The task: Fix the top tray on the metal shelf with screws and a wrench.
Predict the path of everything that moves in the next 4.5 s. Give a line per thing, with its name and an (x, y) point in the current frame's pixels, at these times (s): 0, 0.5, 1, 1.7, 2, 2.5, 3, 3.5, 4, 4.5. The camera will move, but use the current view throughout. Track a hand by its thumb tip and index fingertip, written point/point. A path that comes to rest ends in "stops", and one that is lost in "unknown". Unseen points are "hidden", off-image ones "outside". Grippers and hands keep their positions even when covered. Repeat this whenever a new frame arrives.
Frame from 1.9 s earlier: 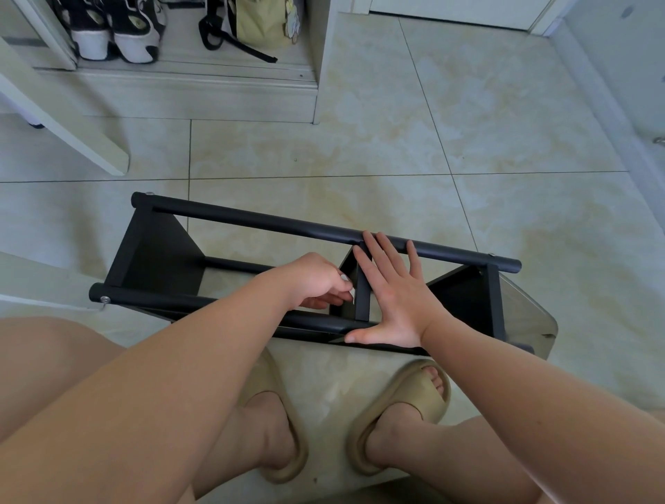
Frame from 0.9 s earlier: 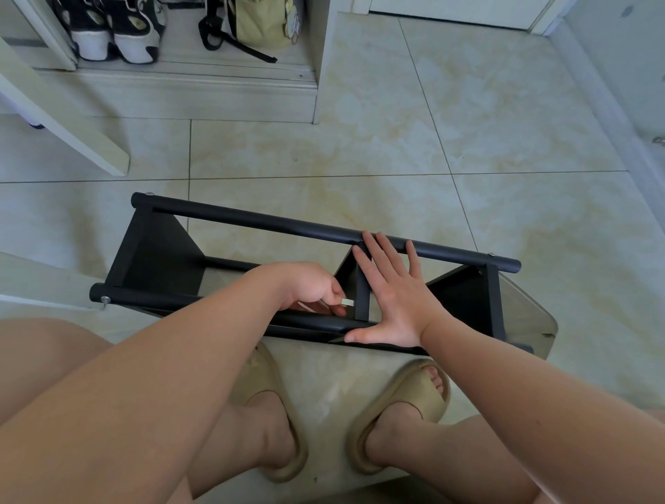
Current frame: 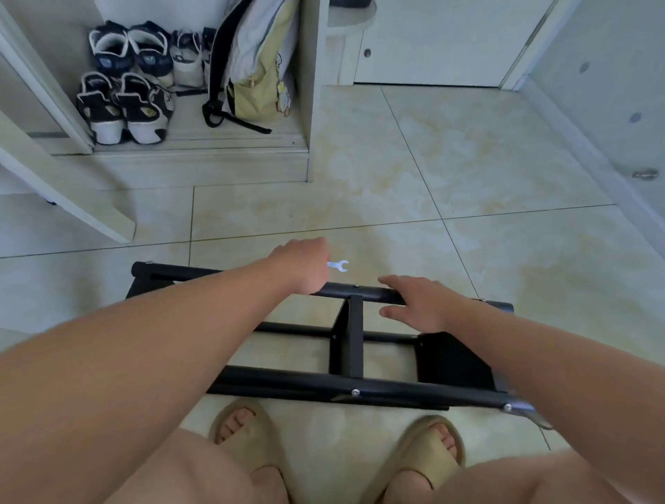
black three-tier metal shelf: (332, 338) (335, 327) (312, 291) (321, 293) stops
small silver wrench: (332, 265) (321, 264) (301, 250) (320, 340) (314, 328) (309, 341) (324, 340) (328, 323) stops
left hand: (309, 264)/(312, 267) (303, 265)/(307, 287) (284, 252)/(285, 253) (304, 335)/(299, 339) (296, 320)/(291, 328) (305, 335)/(305, 342) (318, 338)/(323, 339) (333, 327)/(332, 328) (332, 322)/(329, 319) (330, 319)/(329, 320)
right hand: (380, 307)/(378, 283) (375, 291)/(385, 289) (361, 279)/(359, 266) (367, 357)/(367, 349) (345, 360)/(348, 308) (326, 358)/(326, 299) stops

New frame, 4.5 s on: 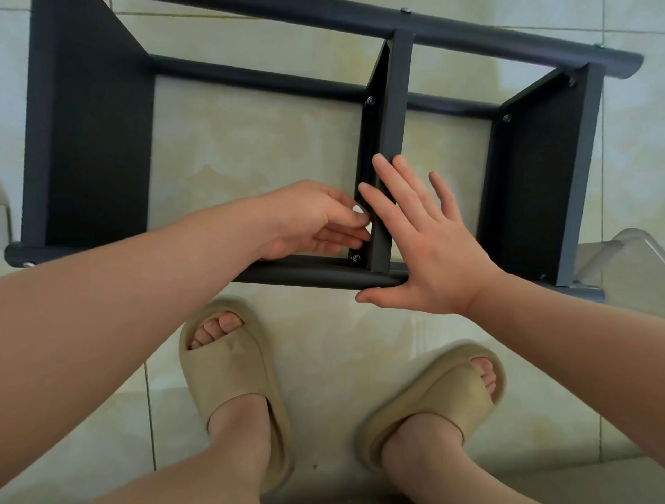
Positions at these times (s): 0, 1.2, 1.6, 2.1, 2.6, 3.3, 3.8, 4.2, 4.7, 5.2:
small silver wrench: (363, 216) (359, 231) (359, 241) (358, 252) (349, 252) (363, 214) (363, 214) (360, 222) (361, 233) (361, 245)
left hand: (368, 220)/(366, 220) (359, 234)/(357, 235) (351, 241)/(353, 245) (348, 261)/(348, 264) (348, 254)/(355, 248) (372, 221)/(364, 216) (371, 223)/(363, 217) (366, 230)/(361, 227) (360, 236)/(361, 235) (352, 254)/(359, 255)

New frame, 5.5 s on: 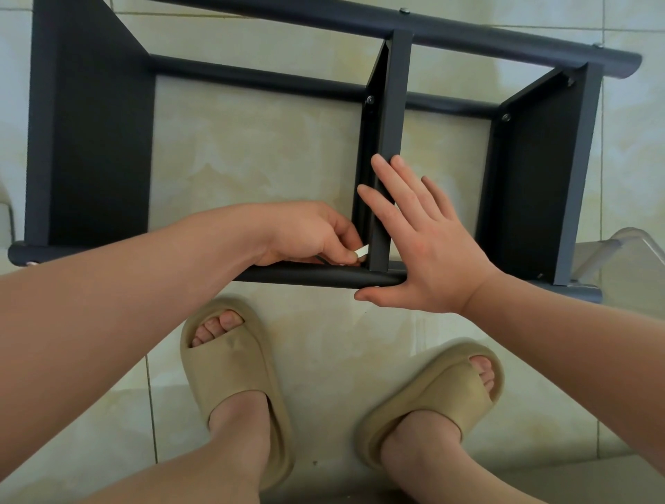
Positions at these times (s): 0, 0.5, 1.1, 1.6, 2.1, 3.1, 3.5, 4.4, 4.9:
small silver wrench: (361, 251) (349, 244) (360, 218) (360, 221) (359, 227) (358, 244) (358, 250) (363, 217) (362, 218)
left hand: (352, 264)/(357, 264) (346, 243)/(352, 239) (367, 226)/(363, 222) (367, 229)/(365, 228) (363, 227)/(360, 228) (349, 245)/(356, 249) (350, 260)/(353, 263) (372, 225)/(366, 225) (370, 226)/(366, 227)

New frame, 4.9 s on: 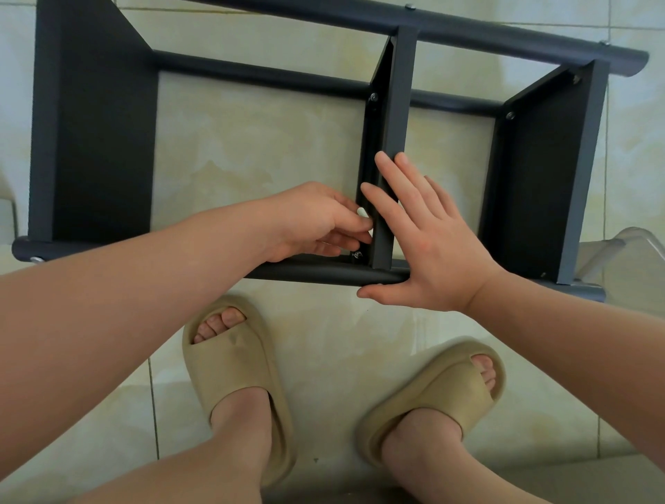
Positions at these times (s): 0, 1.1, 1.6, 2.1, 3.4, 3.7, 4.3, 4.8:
small silver wrench: (365, 215) (360, 231) (359, 239) (359, 248) (548, 208) outside (584, 299) (576, 315)
left hand: (373, 224)/(369, 225) (358, 229)/(360, 234) (351, 238)/(357, 243) (348, 255)/(352, 258) (623, 297)/(626, 286) outside (641, 301)/(629, 304) (629, 242)/(610, 246)
right hand: (353, 282)/(369, 183) (353, 284)/(368, 183) (353, 283)/(369, 182) (354, 282)/(370, 183) outside outside (636, 357)/outside outside

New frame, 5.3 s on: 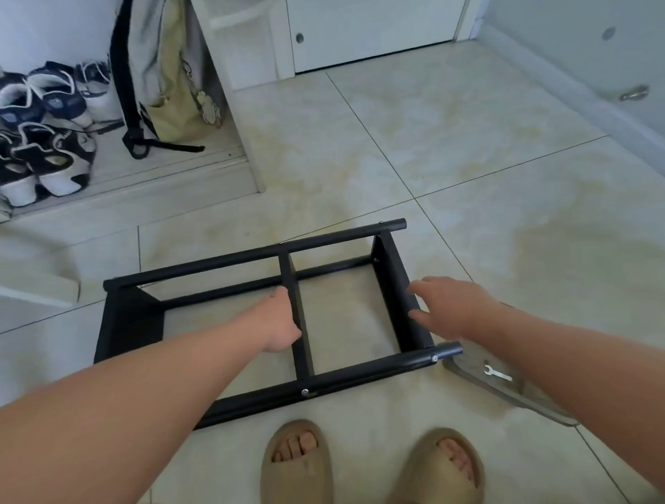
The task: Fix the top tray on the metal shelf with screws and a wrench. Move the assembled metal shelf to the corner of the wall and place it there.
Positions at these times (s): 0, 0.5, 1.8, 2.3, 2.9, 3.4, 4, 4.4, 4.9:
black three-tier metal shelf: (286, 322) (284, 321) (323, 141) (310, 175) (316, 163) stops
left hand: (298, 330)/(283, 298) (301, 335)/(298, 336) (372, 191)/(361, 169) (357, 210)/(354, 205) (317, 244)/(313, 239) (215, 318)/(203, 257) (214, 318)/(180, 235) (210, 310)/(183, 270) unknown
right hand: (411, 305)/(409, 290) (403, 304)/(415, 294) outside (360, 26)/outside (348, 95)/outside (379, 280)/(366, 105) (310, 341)/(316, 249) (283, 388)/(284, 306) unknown

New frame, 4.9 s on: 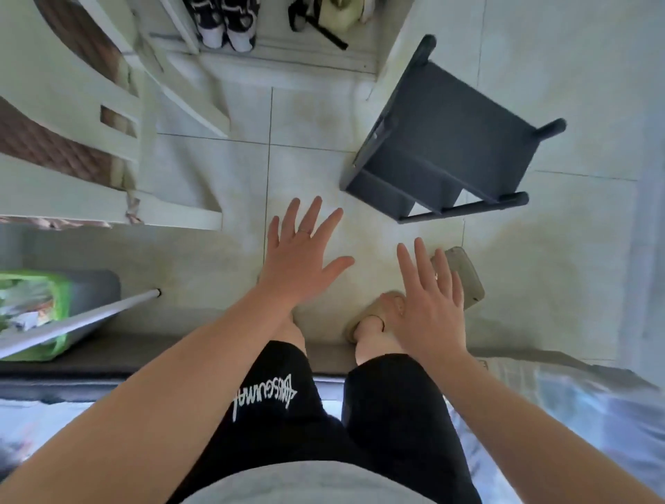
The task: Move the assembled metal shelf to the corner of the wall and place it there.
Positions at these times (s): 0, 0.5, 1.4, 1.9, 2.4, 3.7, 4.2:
black three-tier metal shelf: (447, 146) (447, 146) (447, 146) (422, 174) (456, 123) outside outside
left hand: (351, 254)/(337, 206) (363, 206)/(352, 139) (443, 103)/(404, 84) (418, 98)/(397, 115) (454, 6)/(436, 29) outside outside
right hand: (386, 292)/(404, 246) (436, 261)/(487, 207) (526, 176)/(545, 149) (513, 161)/(515, 167) (593, 88)/(584, 95) outside outside

